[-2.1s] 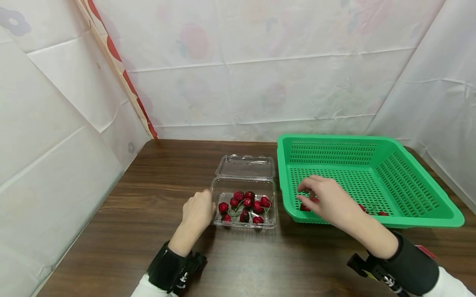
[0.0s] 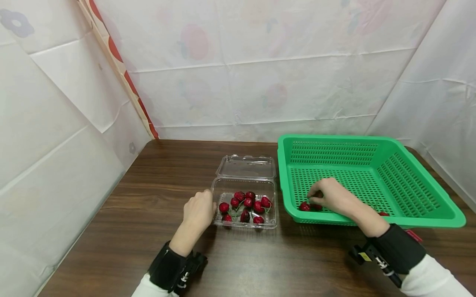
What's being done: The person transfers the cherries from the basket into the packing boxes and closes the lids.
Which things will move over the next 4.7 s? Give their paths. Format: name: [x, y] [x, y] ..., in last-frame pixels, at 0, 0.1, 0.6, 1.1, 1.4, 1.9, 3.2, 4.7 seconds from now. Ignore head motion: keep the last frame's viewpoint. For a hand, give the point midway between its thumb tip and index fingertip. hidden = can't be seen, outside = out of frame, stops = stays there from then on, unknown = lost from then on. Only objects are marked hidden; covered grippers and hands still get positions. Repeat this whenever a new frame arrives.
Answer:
pair of red cherries: [310, 207] [309, 205] [309, 203] [308, 194] [308, 192] [305, 189] [254, 197] [237, 211]
right hand: [303, 201] [303, 201] [305, 197] [307, 189] [307, 187] [305, 185] [253, 192] [233, 205]

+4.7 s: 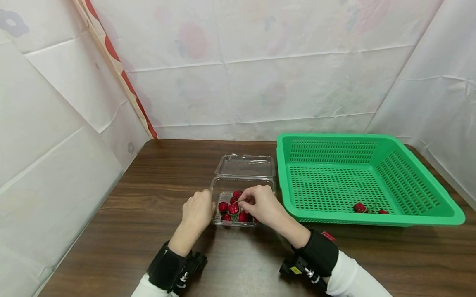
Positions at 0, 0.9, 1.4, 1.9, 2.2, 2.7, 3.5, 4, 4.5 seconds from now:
pair of red cherries: [237, 210] [239, 217] [244, 217] stops
right hand: [232, 205] [231, 216] [234, 217] [248, 217] [263, 213] [289, 206] [331, 199] [350, 190] [357, 193]

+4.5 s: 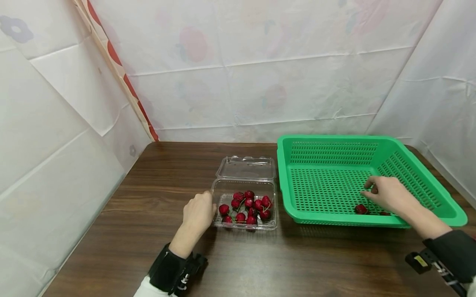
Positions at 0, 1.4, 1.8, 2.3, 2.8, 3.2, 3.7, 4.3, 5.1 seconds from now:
pair of red cherries: [361, 210] [361, 210] [360, 210] [354, 203] [350, 193] [343, 186] [325, 183] [295, 184] [253, 189]
right hand: [358, 194] [360, 208] [359, 205] [357, 195] [359, 188] [355, 185] [338, 183] [308, 184] [262, 188]

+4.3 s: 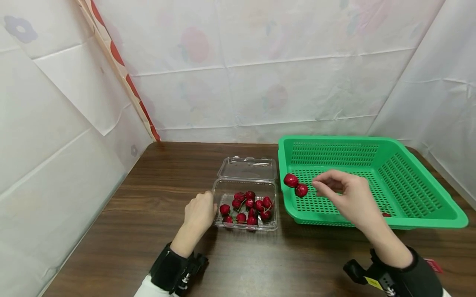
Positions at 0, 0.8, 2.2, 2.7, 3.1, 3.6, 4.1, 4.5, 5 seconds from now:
pair of red cherries: [296, 185] [254, 189] [231, 210] [231, 208] stops
right hand: [309, 185] [263, 189] [234, 205] [235, 206] [234, 207] [235, 209] [246, 209] [263, 205] [288, 199]

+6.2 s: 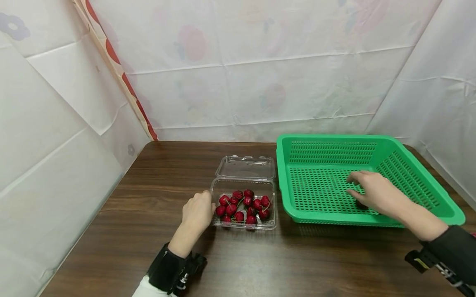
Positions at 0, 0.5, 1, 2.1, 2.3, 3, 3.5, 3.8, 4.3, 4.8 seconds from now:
pair of dark red cherries: [361, 205] [361, 205] [361, 205] [364, 203] [364, 202] [368, 201] [367, 196] [368, 193] [364, 189] [356, 188]
right hand: [342, 190] [353, 194] [351, 201] [351, 210] [352, 209] [350, 197] [353, 188] [355, 185] [354, 182] [342, 182]

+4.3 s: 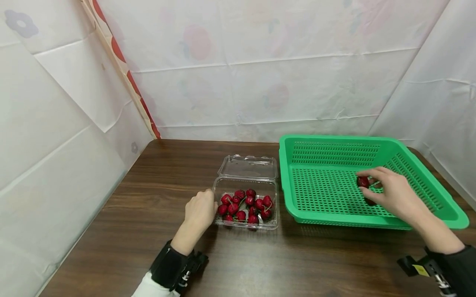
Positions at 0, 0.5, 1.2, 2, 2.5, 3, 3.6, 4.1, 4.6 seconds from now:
pair of dark red cherries: [367, 191] [359, 189] [334, 194] [285, 193] [260, 199] [249, 203] [244, 206] [243, 209] [244, 210]
right hand: [356, 184] [344, 184] [318, 192] [268, 193] [245, 200] [235, 204] [233, 207] [236, 212] [237, 213]

